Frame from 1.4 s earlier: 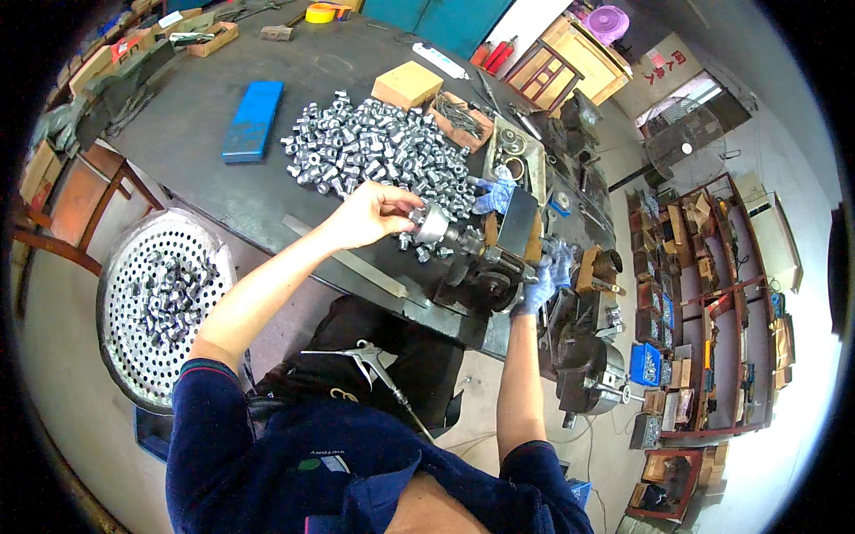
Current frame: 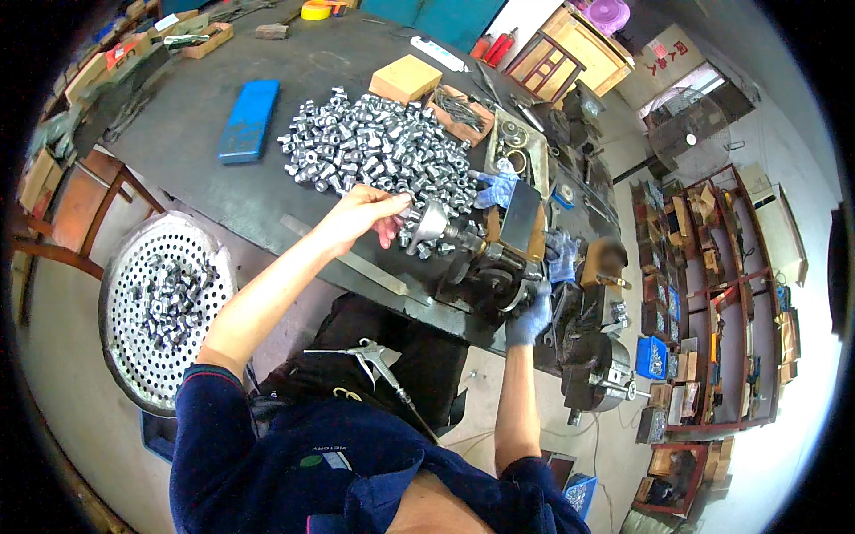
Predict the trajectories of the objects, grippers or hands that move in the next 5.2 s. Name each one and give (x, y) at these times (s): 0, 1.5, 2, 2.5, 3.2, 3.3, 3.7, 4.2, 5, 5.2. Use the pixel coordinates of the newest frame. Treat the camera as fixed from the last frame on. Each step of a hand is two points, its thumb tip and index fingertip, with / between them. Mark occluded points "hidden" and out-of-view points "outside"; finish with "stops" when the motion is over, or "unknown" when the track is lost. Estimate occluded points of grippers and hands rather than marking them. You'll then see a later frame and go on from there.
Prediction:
hand crank of tapping machine: (524, 302) (525, 304) (528, 314) (528, 302) (554, 255) (539, 272) (533, 272) (540, 313) (532, 311) (534, 287)
small silver metal fitting: hidden (396, 214) (414, 215) (415, 211) (418, 213) (417, 213) (415, 214) (408, 213) (157, 275) hidden
left hand: (404, 194)/(398, 221) (394, 216)/(401, 205) (414, 214)/(419, 208) (416, 215)/(422, 212) (411, 216)/(418, 207) (411, 216)/(418, 207) (415, 209)/(419, 207) (407, 202)/(409, 207) (162, 277)/(159, 269) (224, 238)/(220, 225)
right hand: (551, 282)/(536, 280) (548, 292)/(534, 292) (556, 302)/(538, 304) (551, 290)/(538, 291) (569, 237)/(558, 237) (553, 250)/(544, 250) (555, 247)/(544, 247) (569, 301)/(547, 302) (558, 301)/(539, 303) (544, 276)/(534, 270)

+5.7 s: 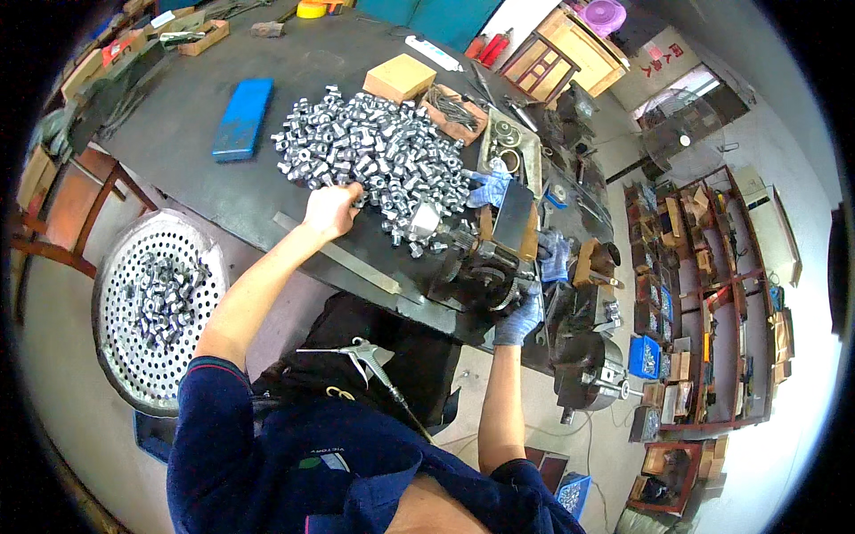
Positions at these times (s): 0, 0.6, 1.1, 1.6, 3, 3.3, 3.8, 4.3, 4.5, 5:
hand crank of tapping machine: (518, 296) (517, 297) (524, 308) (547, 249) (552, 258) (533, 312) (519, 294) (516, 301) (517, 300) (529, 310)
small silver metal fitting: (358, 200) (386, 214) (406, 208) (408, 210) (278, 224) (151, 290) hidden hidden hidden hidden
small silver metal fitting: hidden hidden (357, 249) (357, 249) (357, 249) (357, 249) (358, 248) (380, 219) (399, 210) (400, 209)
left hand: (359, 206)/(353, 194) (377, 208)/(384, 204) (401, 210)/(409, 202) (404, 214)/(413, 204) (272, 227)/(274, 219) (152, 299)/(150, 290) (345, 255)/(345, 242) (374, 227)/(381, 216) (395, 212)/(400, 206) (400, 218)/(408, 203)
right hand: (537, 284)/(526, 279) (538, 284)/(526, 277) (550, 297)/(533, 298) (574, 236)/(561, 234) (583, 246)/(568, 244) (562, 301)/(541, 301) (537, 283)/(525, 278) (545, 288)/(526, 285) (543, 288)/(526, 290) (563, 302)/(547, 299)

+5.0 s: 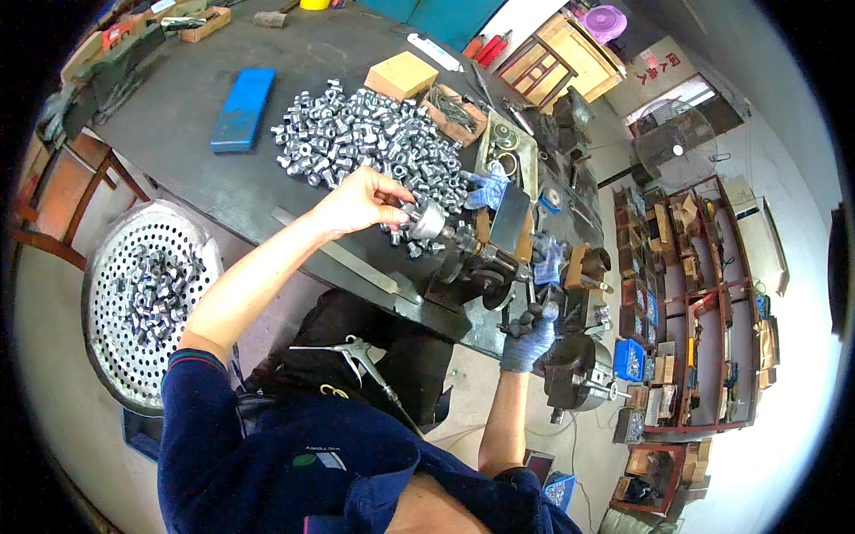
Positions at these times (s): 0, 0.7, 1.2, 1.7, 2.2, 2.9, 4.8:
hand crank of tapping machine: (525, 315) (542, 259) (516, 286) (548, 306) (544, 266) (519, 297) (550, 301)
small silver metal fitting: (409, 211) (416, 213) (416, 215) (407, 210) (323, 219) hidden hidden
left hand: (407, 220)/(415, 205) (413, 215)/(420, 205) (413, 214)/(418, 207) (410, 199)/(401, 222) (311, 204)/(304, 225) (340, 219)/(348, 210) (417, 201)/(416, 206)
right hand: (558, 308)/(542, 305) (556, 242)/(551, 245) (526, 270)/(518, 262) (581, 298)/(558, 299) (558, 244)/(553, 242) (535, 286)/(524, 280) (586, 292)/(564, 291)

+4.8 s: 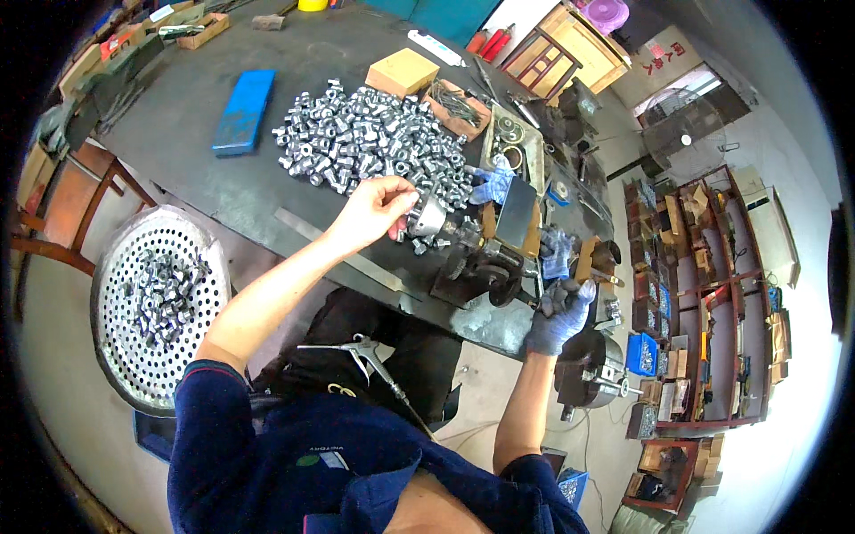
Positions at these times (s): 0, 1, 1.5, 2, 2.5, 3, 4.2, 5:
hand crank of tapping machine: (557, 295) (521, 289) (521, 305) (560, 285) (546, 258) (524, 307) (521, 308) (521, 279)
small silver metal fitting: (410, 208) (411, 201) (412, 198) (407, 209) (285, 231) hidden hidden hidden
left hand: (417, 197)/(417, 203) (421, 198)/(415, 199) (421, 197)/(417, 199) (416, 192)/(415, 198) (282, 217)/(281, 213) (293, 234)/(296, 212) (408, 215)/(419, 202) (415, 212)/(420, 207)
right hand: (594, 285)/(572, 285) (545, 275)/(532, 268) (549, 293)/(532, 293) (596, 276)/(574, 274) (566, 242)/(556, 241) (551, 299)/(534, 302) (551, 299)/(533, 301) (544, 263)/(531, 254)

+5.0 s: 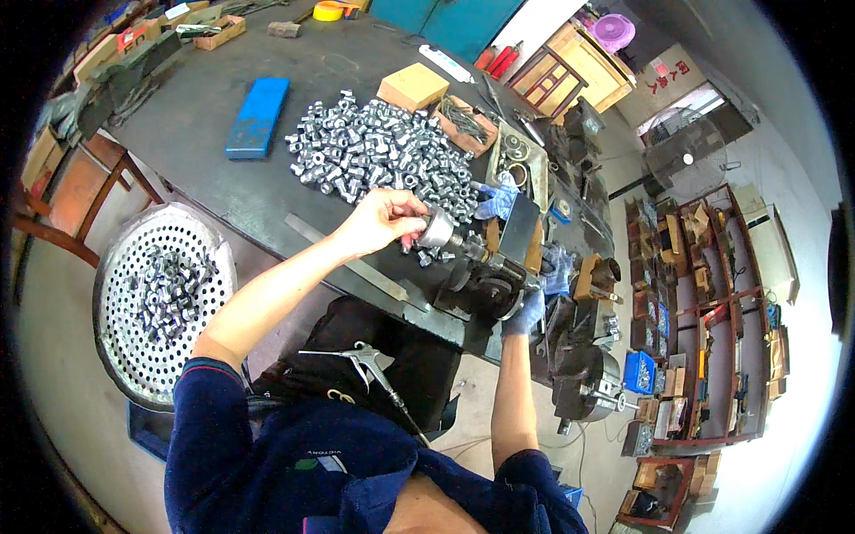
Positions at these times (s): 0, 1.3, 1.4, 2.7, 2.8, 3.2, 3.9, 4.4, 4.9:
hand crank of tapping machine: (522, 294) (561, 305) (552, 318) (521, 313) (521, 312) (526, 324) (551, 267) (524, 320) (559, 279)
small silver metal fitting: (423, 222) (239, 256) (207, 271) hidden hidden hidden hidden hidden hidden
left hand: (423, 223)/(427, 218) (235, 251)/(232, 252) (205, 268)/(202, 266) (410, 220)/(416, 210) (413, 219)/(418, 213) (417, 217)/(422, 210) (419, 228)/(429, 215) (421, 228)/(428, 216) (417, 217)/(422, 213)
right hand: (545, 278)/(533, 269) (595, 292)/(573, 291) (589, 308)/(565, 308) (546, 302)/(530, 294) (546, 303)/(530, 297) (552, 313)/(536, 317) (573, 251)/(561, 251) (551, 305)/(535, 306) (589, 267)/(573, 262)

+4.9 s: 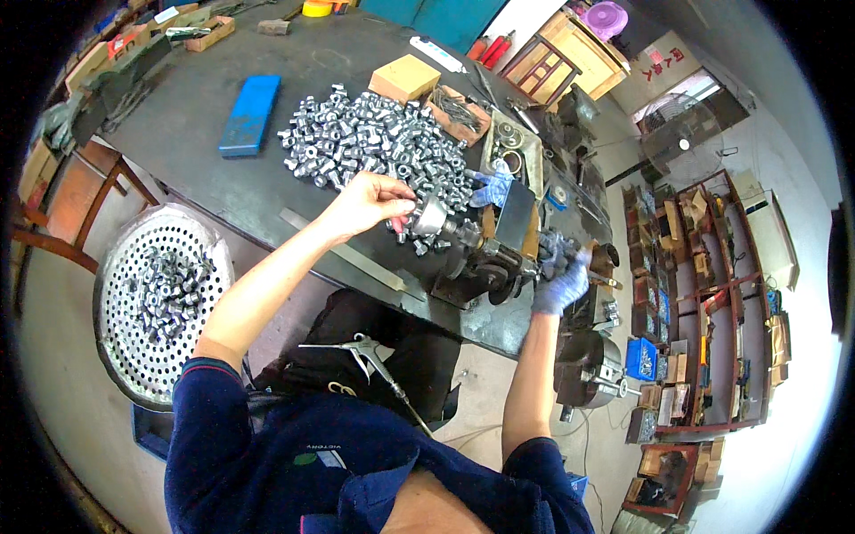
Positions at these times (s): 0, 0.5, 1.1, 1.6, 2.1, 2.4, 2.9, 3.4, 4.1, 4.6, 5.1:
hand crank of tapping machine: (556, 266) (540, 266) (519, 299) (518, 304) (518, 300) (521, 310) (525, 306) (535, 307) (519, 288) (532, 267) (522, 305)
small silver metal fitting: (413, 208) (379, 209) hidden hidden hidden hidden hidden hidden hidden hidden hidden
small silver metal fitting: hidden hidden hidden (385, 217) (412, 212) (421, 213) (415, 212) (418, 208) (414, 212) stops
left hand: (411, 207)/(416, 202) (372, 205)/(375, 201) (255, 246)/(253, 230) (383, 234)/(382, 225) (407, 209)/(414, 204) (422, 209)/(429, 204) (419, 203)/(423, 211) (417, 213)/(429, 203) (412, 220)/(421, 203) (420, 199)/(407, 224) (411, 194)/(402, 215)
right hand: (585, 253)/(569, 249) (558, 241)/(550, 240) (540, 286)/(527, 284) (532, 286)/(527, 277) (537, 284)/(529, 276) (542, 290)/(533, 285) (547, 294)/(531, 295) (568, 294)/(548, 297) (540, 272)/(530, 264) (548, 248)/(542, 244) (547, 289)/(532, 285)

